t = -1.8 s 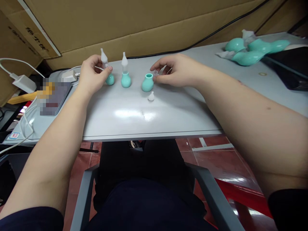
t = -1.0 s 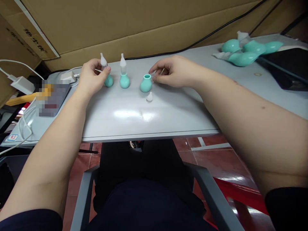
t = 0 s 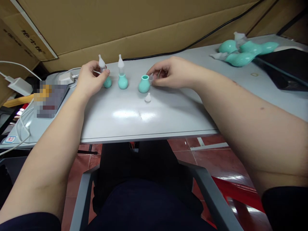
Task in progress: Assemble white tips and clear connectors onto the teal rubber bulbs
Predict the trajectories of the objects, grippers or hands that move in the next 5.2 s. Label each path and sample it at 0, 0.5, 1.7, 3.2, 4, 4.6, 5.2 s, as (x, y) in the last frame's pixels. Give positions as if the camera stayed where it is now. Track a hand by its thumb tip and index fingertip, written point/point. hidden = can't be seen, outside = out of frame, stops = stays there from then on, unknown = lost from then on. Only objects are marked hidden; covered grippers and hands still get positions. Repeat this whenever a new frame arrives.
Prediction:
clear plastic connector: (153, 78) (155, 80) (153, 77) (152, 79) (149, 68) (146, 70) (146, 67)
white pointed tip: (148, 98) (148, 98) (148, 98) (137, 90) (139, 98) stops
left hand: (114, 71)/(105, 72) (114, 72)/(105, 72) (122, 74)/(111, 62) (132, 87)/(136, 89) (136, 99)/(142, 97) (138, 92)/(138, 88) (140, 89)/(137, 81)
right hand: (152, 84)/(144, 80) (152, 85)/(143, 76) (150, 83)/(146, 81) (149, 85)/(147, 81) (137, 78)/(139, 68) (136, 84)/(131, 72) (132, 79)/(130, 63)

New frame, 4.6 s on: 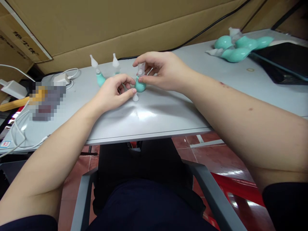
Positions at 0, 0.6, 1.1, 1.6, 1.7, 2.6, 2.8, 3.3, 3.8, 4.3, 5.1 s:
teal rubber bulb: (140, 85) (135, 85) (133, 84) (130, 86) (129, 86) (128, 92) (128, 93) (128, 95) (128, 97) stops
clear plastic connector: (141, 69) (141, 66) (140, 66) (139, 70) (138, 71) (139, 78) (139, 80) (139, 82) (139, 85) stops
left hand: (134, 91)/(134, 87) (136, 88)/(133, 80) (138, 87)/(136, 82) (137, 85)/(134, 87) (135, 85)/(133, 88) (133, 94)/(125, 96) (133, 97)/(127, 98) (133, 99)/(130, 99) (131, 101)/(127, 101) stops
right hand: (132, 83)/(127, 71) (127, 78)/(125, 62) (124, 80)/(127, 65) (126, 86)/(133, 72) (126, 86)/(133, 73) (127, 90)/(131, 79) (129, 92)/(132, 82) (131, 96)/(132, 85) (132, 99)/(132, 89) (133, 99)/(132, 91) (133, 101)/(133, 92)

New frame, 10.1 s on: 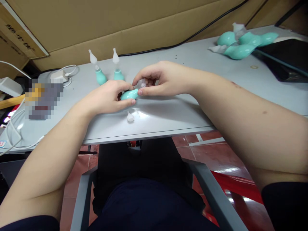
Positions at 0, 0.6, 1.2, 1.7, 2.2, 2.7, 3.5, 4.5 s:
left hand: (131, 102)/(128, 100) (131, 102)/(129, 99) (132, 103)/(132, 98) (132, 103)/(132, 97) (130, 102)/(132, 96) (131, 101)/(131, 96) (132, 99)/(131, 95) (131, 99)/(133, 90)

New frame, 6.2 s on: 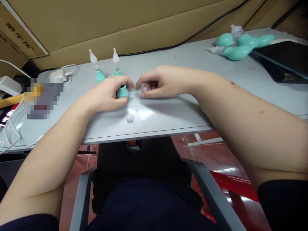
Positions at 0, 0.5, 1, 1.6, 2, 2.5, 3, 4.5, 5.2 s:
clear plastic connector: (144, 87) (144, 87) (144, 87) (144, 87) (144, 87) (145, 87) (145, 87) (141, 80) (139, 79)
left hand: (123, 101)/(131, 92) (124, 100)/(132, 92) (125, 100)/(131, 93) (125, 99)/(131, 93) (124, 99)/(131, 93) (125, 100)/(131, 94) (125, 101)/(130, 94) (133, 94)/(134, 90) (133, 87)/(135, 86)
right hand: (138, 100)/(135, 94) (138, 101)/(135, 94) (139, 99)/(136, 93) (139, 100)/(136, 93) (139, 99)/(136, 93) (140, 99)/(136, 93) (139, 99)/(136, 93) (133, 94)/(138, 81) (131, 87)/(143, 72)

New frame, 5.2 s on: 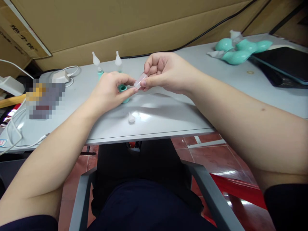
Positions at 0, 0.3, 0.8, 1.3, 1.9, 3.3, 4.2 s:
teal rubber bulb: (124, 94) (124, 94) (124, 93) (123, 93) (125, 92) (121, 84) (123, 90)
clear plastic connector: (141, 81) (139, 84) (142, 82) (143, 85) (143, 92) (140, 94) (140, 94)
left hand: (134, 89)/(136, 88) (133, 88)/(137, 88) (128, 91)/(136, 87) (123, 99)/(136, 89) (126, 93)/(136, 87) (122, 85)/(125, 73) (126, 93)/(128, 88)
right hand: (133, 89)/(145, 75) (129, 89)/(143, 80) (131, 90)/(151, 76) (133, 92)/(147, 81) (136, 101)/(141, 87) (132, 66)/(144, 77) (134, 77)/(146, 81)

